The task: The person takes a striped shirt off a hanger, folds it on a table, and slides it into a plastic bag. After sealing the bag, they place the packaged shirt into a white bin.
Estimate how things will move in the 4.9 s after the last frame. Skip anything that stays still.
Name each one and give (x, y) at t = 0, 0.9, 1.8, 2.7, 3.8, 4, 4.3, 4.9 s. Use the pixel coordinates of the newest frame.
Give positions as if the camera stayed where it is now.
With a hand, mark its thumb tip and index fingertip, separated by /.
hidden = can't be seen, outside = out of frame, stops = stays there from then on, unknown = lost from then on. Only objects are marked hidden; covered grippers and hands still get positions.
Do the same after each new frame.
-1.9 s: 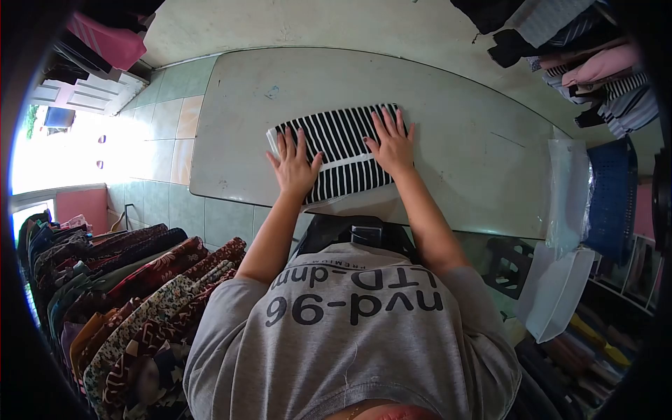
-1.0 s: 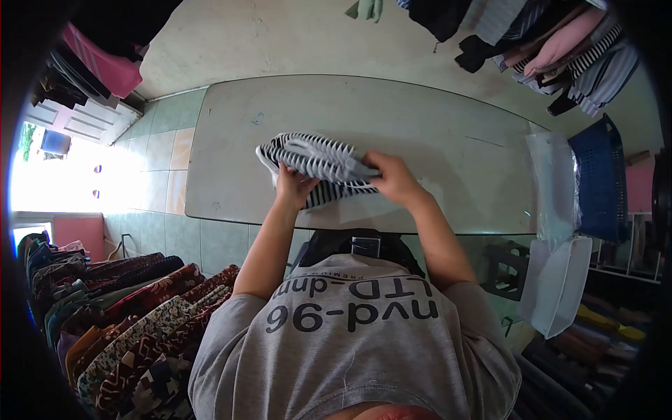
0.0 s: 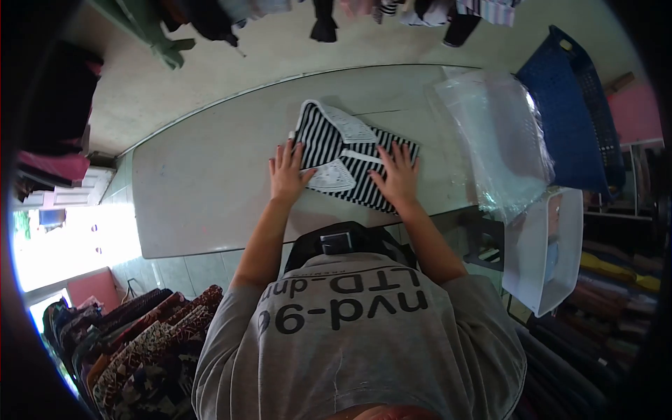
clear plastic bag: hidden (510, 130) (535, 125) (354, 143) (228, 156) (216, 179) (217, 180) (218, 186)
left hand: (316, 168)/(301, 142) (319, 165)/(305, 139) (321, 165)/(308, 139) (285, 154)/(296, 142) (216, 197)/(213, 180) (206, 193)/(201, 179) (209, 198)/(209, 187) (227, 190)/(225, 180)
right hand: (373, 172)/(382, 147) (486, 129)/(494, 121) (546, 120)/(546, 115) (339, 191)/(327, 184) (320, 160)/(329, 155) (319, 146)/(333, 138) (312, 160)/(324, 137) (296, 192)/(292, 183)

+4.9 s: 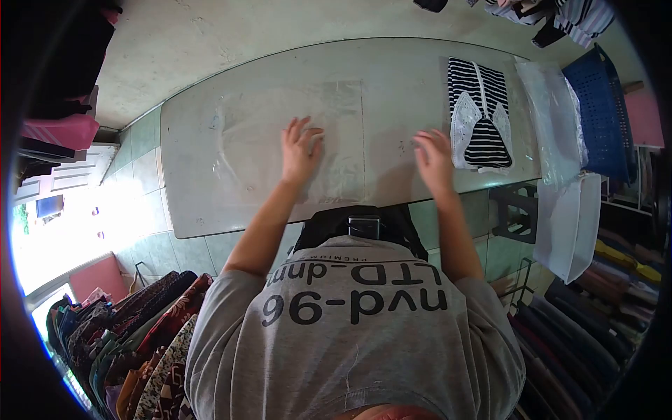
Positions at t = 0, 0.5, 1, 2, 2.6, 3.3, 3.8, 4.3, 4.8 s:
black and white striped shirt: (479, 114) (479, 114) (479, 114) (465, 119) (474, 116) (478, 114) (468, 140) (398, 174) (362, 145)
clear plastic bag: (291, 142) (292, 139) (304, 143) (306, 134) (306, 134) (306, 134) (314, 128) (315, 120) (329, 121)
left hand: (322, 143)/(322, 132) (342, 140)/(340, 138) (337, 140)/(336, 139) (434, 133)/(429, 128) (461, 129)/(447, 123) (371, 133)/(358, 120) (343, 167)/(345, 146) (328, 152)/(336, 135) (362, 150)/(373, 129)
right hand: (419, 149)/(419, 139) (375, 151)/(367, 141) (379, 149)/(380, 145) (499, 125)/(507, 120) (492, 126)/(493, 106) (481, 139)/(483, 125) (490, 170)/(489, 154) (441, 188)/(428, 174) (383, 163)/(375, 150)

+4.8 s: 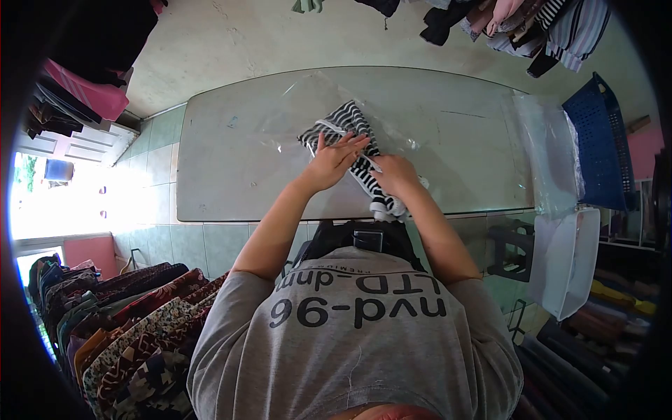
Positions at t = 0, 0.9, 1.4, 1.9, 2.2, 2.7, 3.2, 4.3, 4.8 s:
black and white striped shirt: (355, 153) (322, 152) (320, 143) (349, 134) (387, 137) (388, 136) (385, 137) (381, 111) (383, 112)
clear plastic bag: (331, 131) (325, 142) (316, 137) (351, 132) (385, 136) (383, 136) (381, 137) (381, 124) (382, 127)
left hand: (354, 156)/(365, 140) (331, 207)/(326, 190) (316, 199)/(317, 189) (331, 175)/(335, 169) (343, 179)/(346, 173) (341, 188)/(335, 163) (344, 194)/(333, 169) (342, 196)/(340, 176) (340, 170)/(338, 172)
right hand: (373, 174)/(368, 162) (354, 178)/(355, 145) (365, 162)/(368, 142) (412, 144)/(414, 146) (448, 182)/(450, 174) (378, 186)/(381, 162) (359, 182)/(361, 154) (378, 163)/(383, 139) (444, 164)/(450, 156)

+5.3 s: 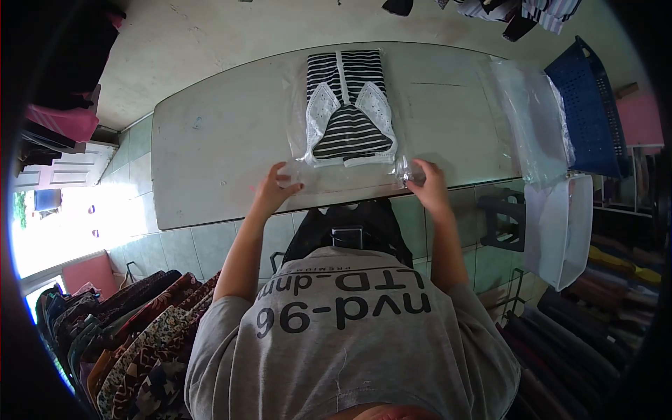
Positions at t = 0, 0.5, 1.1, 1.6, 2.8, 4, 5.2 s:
black and white striped shirt: (349, 107) (348, 107) (348, 107) (348, 107) (348, 107) (348, 107) (396, 142)
clear plastic bag: (348, 118) (346, 116) (346, 116) (347, 118) (348, 110) (349, 103) (402, 142)
left hand: (292, 179)/(283, 163) (349, 154)/(335, 119) (308, 157)/(298, 132) (299, 187)/(315, 173) (301, 146)/(300, 160) (355, 166)/(354, 142) (350, 127)/(353, 141)
right hand: (414, 170)/(418, 158) (355, 140)/(363, 110) (379, 130)/(381, 110) (411, 173)/(398, 167) (415, 136)/(418, 127) (366, 156)/(362, 141) (442, 127)/(450, 107)

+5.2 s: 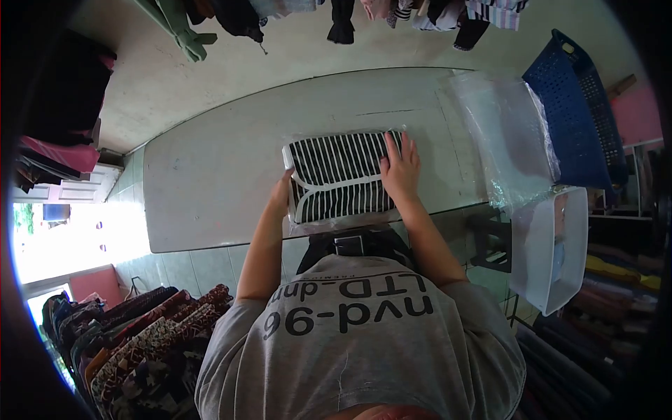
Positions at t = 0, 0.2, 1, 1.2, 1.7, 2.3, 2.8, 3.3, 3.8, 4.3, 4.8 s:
black and white striped shirt: (342, 176) (345, 177) (351, 180) (350, 194) (366, 285) (535, 258) (561, 221) (550, 213) stops
clear plastic bag: (342, 178) (345, 179) (352, 182) (352, 197) (367, 288) (536, 261) (561, 222) (550, 215) stops
left hand: (295, 167)/(304, 178) (304, 167)/(293, 180) (307, 192)/(306, 194) (310, 215)/(311, 212) (332, 305)/(332, 298) (512, 270)/(512, 259) (558, 227)/(553, 219) (542, 218)/(529, 216) (536, 232)/(543, 200) (534, 231)/(537, 199) (544, 234)/(545, 220)
right hand: (383, 160)/(390, 138) (370, 164)/(377, 142) (403, 161)/(415, 149) (399, 186)/(410, 177) (406, 278)/(414, 262) (553, 266)/(559, 257) (573, 224)/(576, 219) (564, 218)/(569, 210) (560, 211)/(561, 196) (556, 211)/(555, 196) (560, 233)/(567, 222)

